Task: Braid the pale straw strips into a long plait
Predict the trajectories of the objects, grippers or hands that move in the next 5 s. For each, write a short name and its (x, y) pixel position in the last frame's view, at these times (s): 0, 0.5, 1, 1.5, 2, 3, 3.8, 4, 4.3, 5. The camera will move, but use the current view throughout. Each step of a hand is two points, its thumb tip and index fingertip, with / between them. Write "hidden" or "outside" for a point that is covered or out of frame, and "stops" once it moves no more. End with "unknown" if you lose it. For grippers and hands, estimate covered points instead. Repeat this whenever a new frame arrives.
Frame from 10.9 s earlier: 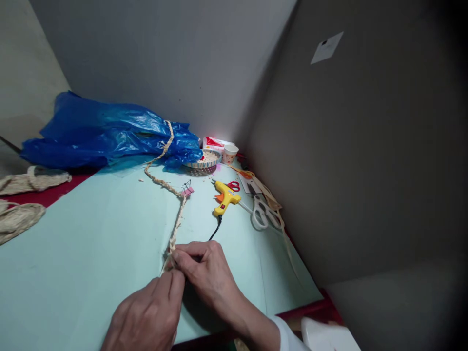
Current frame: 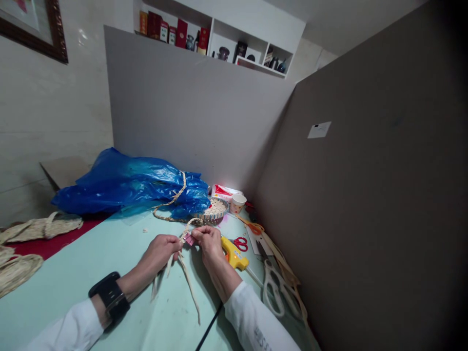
pale straw plait: (174, 220) (175, 220) (175, 221) (175, 220) (177, 221) (187, 234) (190, 230) (191, 231) (191, 230) (181, 220)
pink binder clip: (189, 239) (190, 240) (189, 239) (190, 238) (184, 244) (185, 298) (188, 300) (188, 302) (188, 298) (181, 267)
left hand: (186, 240)/(181, 251) (190, 239)/(184, 251) (187, 240)/(183, 247) (194, 243)/(187, 253) (191, 252)/(179, 267) (178, 314)/(175, 323) (186, 323)/(174, 333) (189, 319)/(174, 334) (188, 315)/(171, 330) (181, 279)/(171, 293)
right hand: (192, 232)/(194, 234) (192, 233)/(192, 234) (193, 233)/(193, 233) (194, 232)/(194, 233) (187, 237)/(191, 232) (182, 280)/(185, 293) (191, 282)/(177, 289) (192, 284)/(187, 290) (186, 264)/(189, 258) (188, 241)/(184, 236)

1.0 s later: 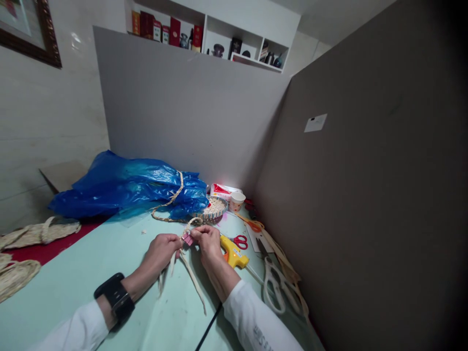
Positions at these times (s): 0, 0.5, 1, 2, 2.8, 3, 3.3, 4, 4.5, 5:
pale straw plait: (173, 221) (173, 221) (175, 221) (185, 234) (188, 230) (189, 231) (189, 230) (179, 220) (175, 219) (175, 218)
pink binder clip: (188, 239) (189, 238) (183, 244) (184, 299) (188, 301) (187, 303) (187, 298) (180, 267) (183, 244) (186, 243)
left hand: (187, 240)/(182, 248) (194, 243)/(187, 253) (190, 252)/(178, 268) (178, 315)/(174, 324) (185, 324)/(174, 334) (188, 320)/(173, 335) (187, 315)/(171, 331) (180, 279)/(171, 294) (190, 247)/(179, 263) (189, 248)/(181, 264)
right hand: (192, 233)/(192, 233) (193, 232)/(193, 233) (186, 237)/(190, 232) (181, 281)/(184, 294) (190, 282)/(177, 290) (191, 284)/(186, 290) (184, 265)/(188, 258) (186, 241)/(182, 236) (185, 228)/(182, 229) (196, 224)/(186, 224)

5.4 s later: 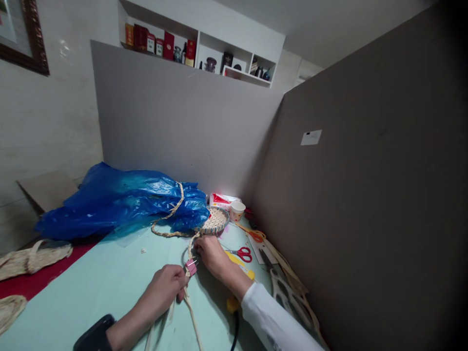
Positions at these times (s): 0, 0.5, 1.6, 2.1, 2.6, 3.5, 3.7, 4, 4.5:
left hand: (187, 278)/(182, 291) (187, 280)/(182, 293) (196, 271)/(187, 291) (196, 273)/(188, 288) (198, 276)/(188, 294) (196, 281)/(185, 300) (197, 280)/(183, 302) (197, 279)/(183, 300) (194, 292)/(183, 296)
right hand: (203, 253)/(194, 257) (192, 255)/(196, 253) (188, 249)/(190, 244) (190, 246)/(192, 242) (203, 252)/(195, 254) (180, 319)/(175, 310) outside (208, 297)/(208, 314) (189, 292)/(186, 290)

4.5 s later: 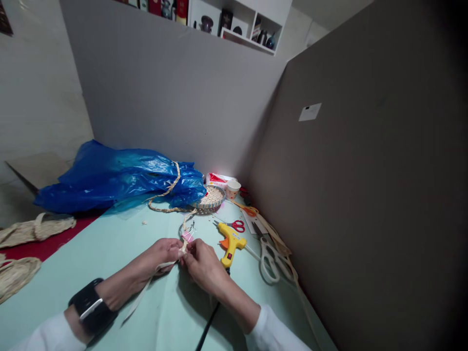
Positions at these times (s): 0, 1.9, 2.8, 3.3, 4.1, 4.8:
left hand: (192, 252)/(183, 256) (180, 246)/(179, 246) (190, 254)/(181, 265) (193, 256)/(187, 267) (188, 257)/(182, 269) (183, 257)/(177, 270)
right hand: (188, 254)/(185, 253) (189, 254)/(182, 268) (198, 268)/(192, 265) (185, 287)/(179, 274) (188, 255)/(183, 270) (190, 259)/(183, 266)

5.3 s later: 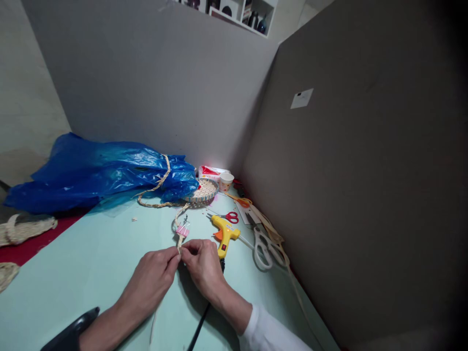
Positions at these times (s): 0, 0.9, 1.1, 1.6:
left hand: (177, 253)/(177, 271) (182, 253)/(181, 256) (177, 262)/(180, 258) (174, 262)/(179, 260)

